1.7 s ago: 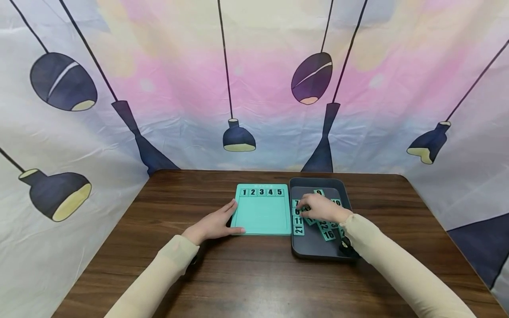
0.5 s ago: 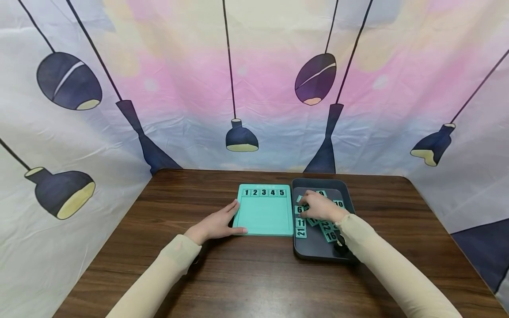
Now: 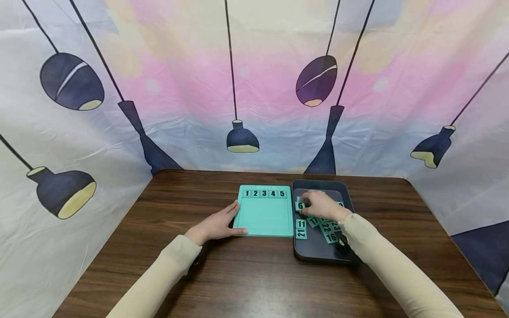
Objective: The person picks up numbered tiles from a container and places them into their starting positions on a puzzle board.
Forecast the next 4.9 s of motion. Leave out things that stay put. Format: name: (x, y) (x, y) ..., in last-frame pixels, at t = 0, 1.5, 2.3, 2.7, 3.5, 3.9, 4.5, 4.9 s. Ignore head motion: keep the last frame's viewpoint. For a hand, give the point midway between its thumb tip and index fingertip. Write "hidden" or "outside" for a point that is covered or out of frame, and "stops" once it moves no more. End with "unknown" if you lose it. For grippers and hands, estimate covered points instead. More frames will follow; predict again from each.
teal number 6 tile: (301, 206) (252, 196) (247, 199) stops
right hand: (293, 208) (244, 198) (238, 200) (248, 194) (293, 186) (295, 199) stops

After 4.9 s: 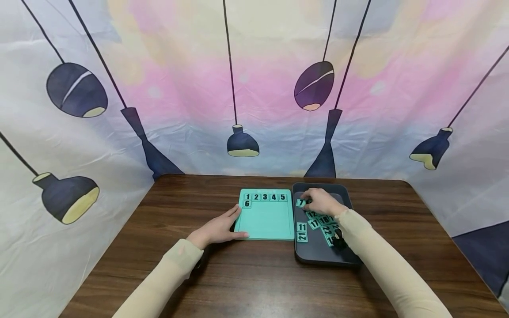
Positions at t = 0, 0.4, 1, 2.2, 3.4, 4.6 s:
teal number 7 tile: (301, 203) (305, 191) (288, 182) (260, 204) stops
right hand: (296, 203) (300, 191) (283, 182) (252, 204) (249, 204) (306, 189)

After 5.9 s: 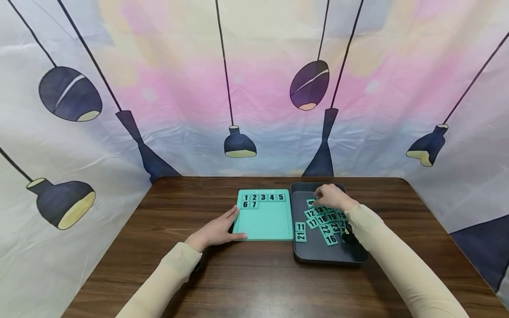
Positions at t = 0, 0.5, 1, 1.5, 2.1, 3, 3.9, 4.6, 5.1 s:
teal number 8 tile: (311, 202) (308, 202) (304, 203) (305, 202) (308, 202) (286, 185) (263, 198) (263, 204) (263, 204)
right hand: (307, 200) (302, 205) (296, 203) (300, 205) (302, 203) (280, 186) (255, 198) (255, 205) (254, 203)

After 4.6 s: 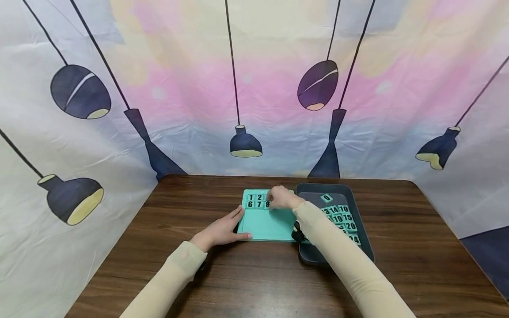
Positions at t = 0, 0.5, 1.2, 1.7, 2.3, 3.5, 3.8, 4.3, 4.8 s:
teal number 9 tile: (326, 198) (326, 198) (326, 198) (326, 198) (326, 199) (317, 187) (299, 185) (279, 195) (276, 203)
right hand: (260, 205) (259, 203) (291, 186) (322, 195) (321, 199) (313, 187) (295, 185) (275, 195) (277, 201)

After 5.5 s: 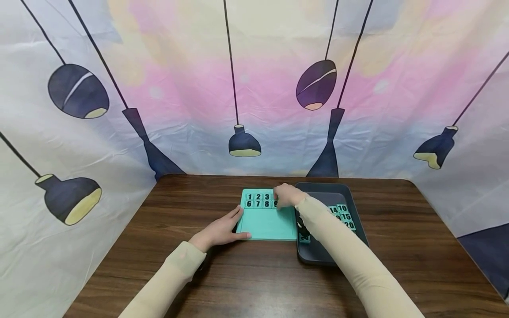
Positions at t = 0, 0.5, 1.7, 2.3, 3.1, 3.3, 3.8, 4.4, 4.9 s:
teal number 10 tile: (343, 208) (343, 208) hidden (339, 207) (332, 201) (333, 202) (328, 193) (295, 179) (275, 188)
right hand: (269, 205) (272, 195) (333, 204) (332, 209) (324, 201) (327, 203) (323, 194) (289, 180) (270, 189)

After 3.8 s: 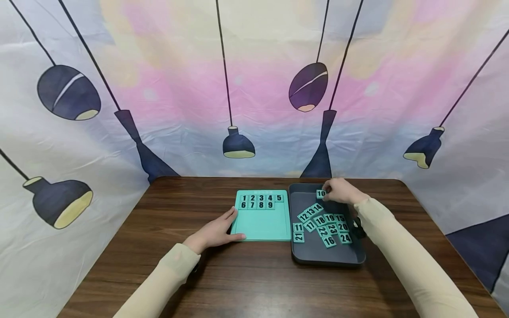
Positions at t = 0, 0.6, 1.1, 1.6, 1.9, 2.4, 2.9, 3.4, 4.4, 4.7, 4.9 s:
teal number 10 tile: (321, 193) (288, 180) (269, 188) (276, 204) stops
dark gray rectangular tray: (325, 223) (325, 223) (325, 223) (325, 223) (325, 223) (325, 223) (332, 224) (346, 224) stops
teal number 11 tile: (298, 228) (298, 228) (298, 228) (298, 228) (298, 228) (298, 228) (298, 228) (298, 228) (298, 228) (320, 229) (320, 227)
right hand: (316, 194) (283, 180) (264, 190) (273, 207) (275, 208) (274, 209) (284, 206) (294, 202) (311, 230) stops

